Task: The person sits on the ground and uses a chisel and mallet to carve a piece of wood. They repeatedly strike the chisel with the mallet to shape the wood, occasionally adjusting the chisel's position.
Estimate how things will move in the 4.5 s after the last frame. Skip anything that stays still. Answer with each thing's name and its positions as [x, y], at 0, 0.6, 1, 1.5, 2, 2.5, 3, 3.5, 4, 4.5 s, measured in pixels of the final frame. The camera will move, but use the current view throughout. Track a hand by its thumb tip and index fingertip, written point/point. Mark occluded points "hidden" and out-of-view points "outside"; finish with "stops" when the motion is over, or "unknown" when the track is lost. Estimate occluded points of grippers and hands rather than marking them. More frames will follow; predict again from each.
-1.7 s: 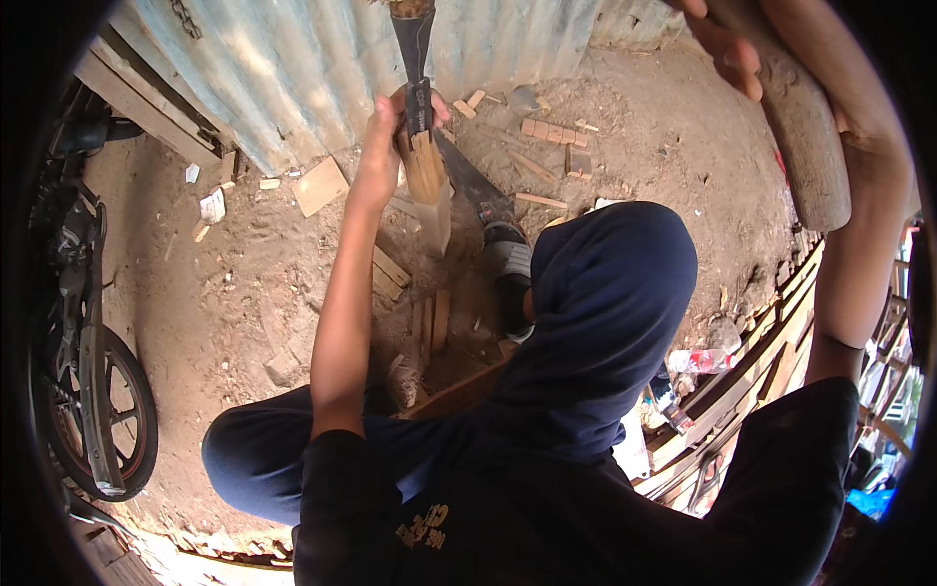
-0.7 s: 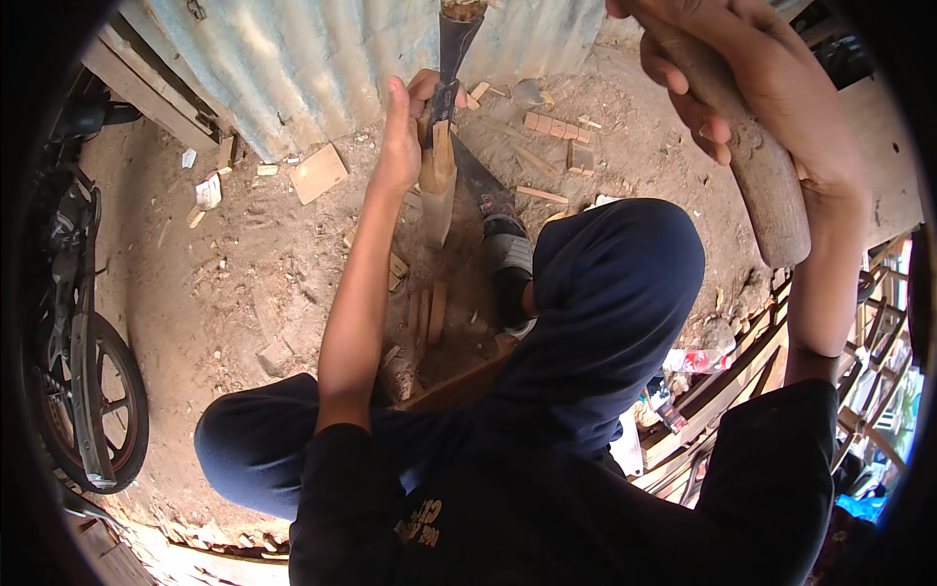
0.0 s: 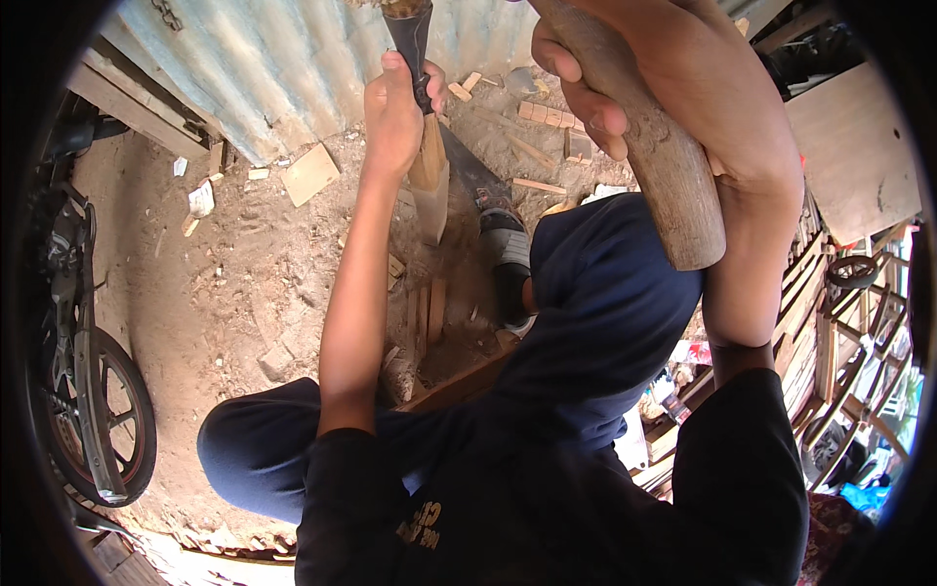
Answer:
metal chisel with frayed wooden handle: [413, 51] [401, 54] [403, 69] [415, 123] [405, 127] [363, 127] [345, 132] [347, 139] [332, 143] [364, 126]
hatchet with wooden handle: [622, 95] [715, 116] [582, 13] [530, 81] [621, 120] [560, 263] [625, 163] [596, 172] [555, 222] [555, 222]
wooden block being carved: [430, 179] [426, 181] [428, 182] [426, 195] [433, 192] [411, 162] [401, 172] [411, 155] [415, 157] [403, 149]
left hand: [376, 50]/[434, 91] [368, 66]/[428, 95] [336, 90]/[433, 98] [404, 91]/[433, 85] [367, 84]/[420, 90] [322, 82]/[371, 87] [308, 88]/[358, 90] [310, 85]/[341, 121] [294, 88]/[308, 142] [309, 76]/[358, 110]
right hand: outside/[552, 21] outside/[621, 39] [560, 12]/[603, 68] [520, 96]/[548, 117] [599, 74]/[574, 114] [567, 290]/[574, 288] [629, 186]/[616, 194] [582, 183]/[588, 188] [536, 282]/[545, 273] [403, 211]/[401, 159]

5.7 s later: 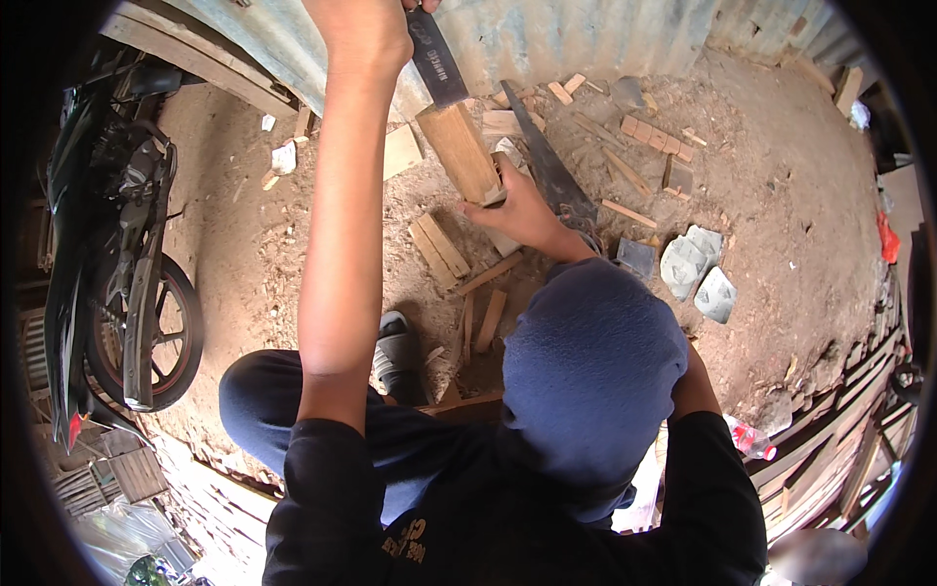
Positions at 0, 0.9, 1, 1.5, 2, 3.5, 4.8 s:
metal chisel with frayed wooden handle: [427, 41] [438, 54] [450, 64] [446, 26] [436, 36] [433, 43] [438, 34]
left hand: outside outside outside outside/[436, 13] outside outside/[412, 16] outside/[456, 19]
right hand: [461, 209]/[477, 166] [464, 210]/[481, 167] [464, 208]/[482, 167] [467, 210]/[484, 167] [465, 210]/[484, 166] [467, 211]/[485, 168] [605, 258]/[628, 250]

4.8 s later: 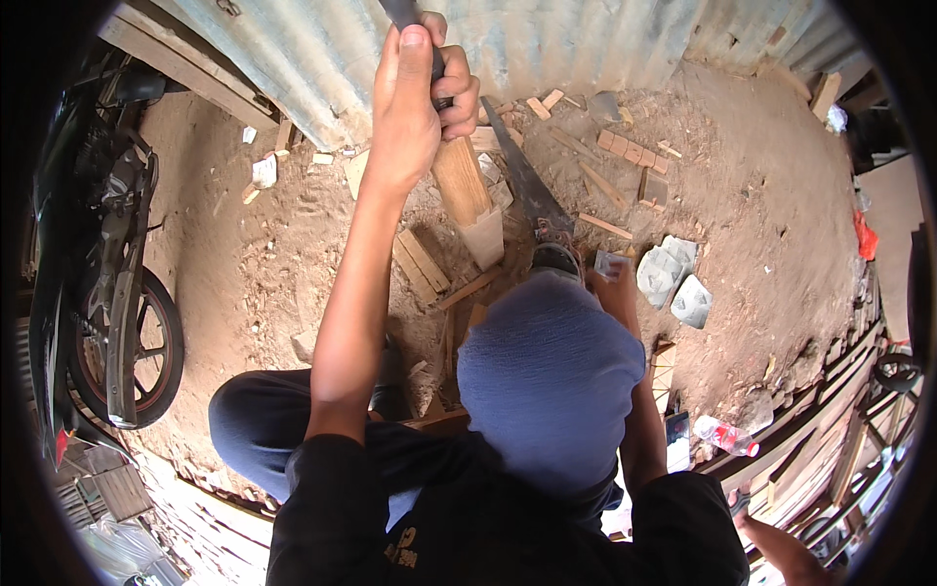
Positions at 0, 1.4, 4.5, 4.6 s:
metal chisel with frayed wooden handle: [433, 59] [440, 5] [469, 38] [468, 36]
hatchet with wooden handle: [611, 271] [647, 257] hidden hidden
wooden block being carved: [466, 190] [466, 190] [457, 235] [455, 234]
left hand: [409, 20]/[450, 43] [438, 25]/[482, 55] [469, 67]/[507, 105] [465, 68]/[503, 109]
right hand: [582, 270]/[605, 261] [634, 252]/[634, 258] unknown

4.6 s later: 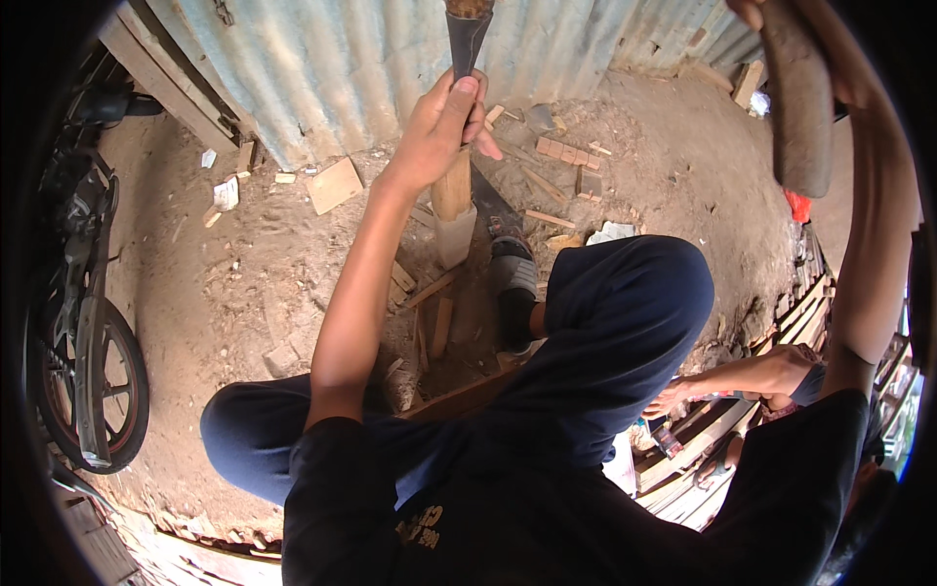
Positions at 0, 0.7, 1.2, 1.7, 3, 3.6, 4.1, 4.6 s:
metal chisel with frayed wooden handle: [466, 51] [467, 63] [460, 61] [479, 60] [469, 89] [468, 93] [461, 99] [460, 97]
hatchet with wooden handle: hidden [693, 54] outside outside [690, 5] [620, 50] [690, 15] [660, 35]
wooden block being carved: [452, 198] [453, 200] [437, 203] [438, 202] [438, 203] [440, 207] stops
left hand: [466, 72]/[484, 106] [461, 77]/[482, 110] [450, 84]/[469, 118] [468, 90]/[485, 123] [398, 97]/[478, 140] [397, 94]/[476, 96] [401, 107]/[472, 102] [470, 106]/[460, 128]

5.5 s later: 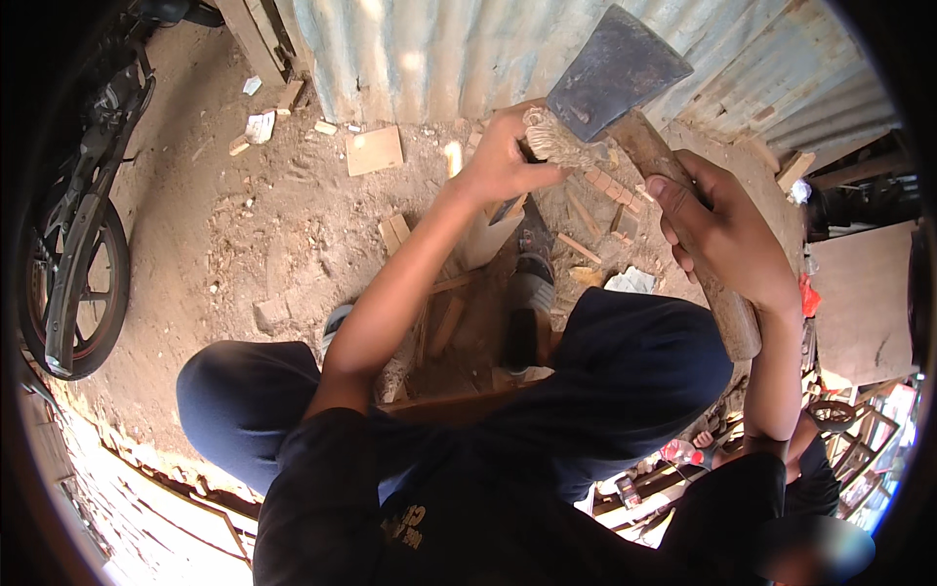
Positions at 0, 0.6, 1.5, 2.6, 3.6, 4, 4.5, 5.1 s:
metal chisel with frayed wooden handle: [545, 146] [509, 168] [473, 172] [370, 140] [456, 87] [459, 89] [470, 88] [485, 98]
hatchet with wooden handle: [659, 168] [643, 228] [575, 279] stops
wooden block being carved: [490, 227] [494, 220] [508, 195] [456, 193] [466, 188] [473, 184] [477, 184] [486, 182]
left hand: [571, 165]/[572, 137] [517, 127]/[535, 125] [450, 133]/[486, 150] [290, 84]/[372, 78] outside outside outside outside/[470, 30]
right hand: [650, 178]/[646, 189] [626, 216]/[630, 225] [533, 249]/[530, 216] [436, 204]/[437, 165] [450, 196]/[436, 147] [453, 183]/[445, 136] [459, 183]/[448, 140] [475, 179]/[462, 142]

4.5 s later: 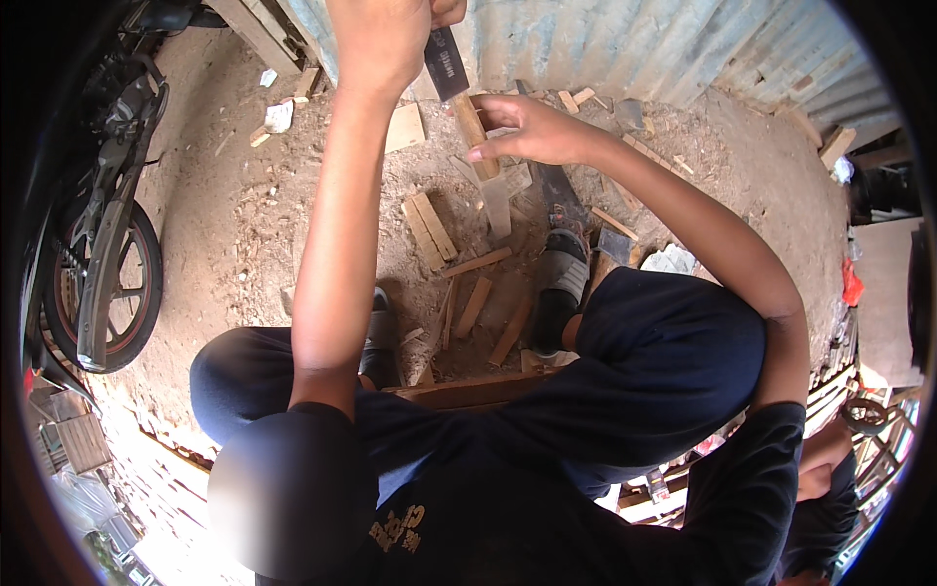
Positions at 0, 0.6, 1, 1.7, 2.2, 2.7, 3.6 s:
metal chisel with frayed wooden handle: [442, 53] [470, 63] [473, 63] [478, 69] [478, 67] [492, 77] outside
hatchet with wooden handle: [609, 258] [609, 258] [609, 258] [609, 258] [609, 258] [609, 258] [695, 174]
left hand: outside outside outside outside outside/[460, 1] outside/[487, 7] outside/[496, 23]
right hand: [467, 158]/[456, 113] [486, 152]/[472, 114] [489, 153]/[473, 117] [483, 155]/[468, 121] [542, 152]/[531, 110] [604, 266]/[607, 268] [684, 183]/[680, 182]

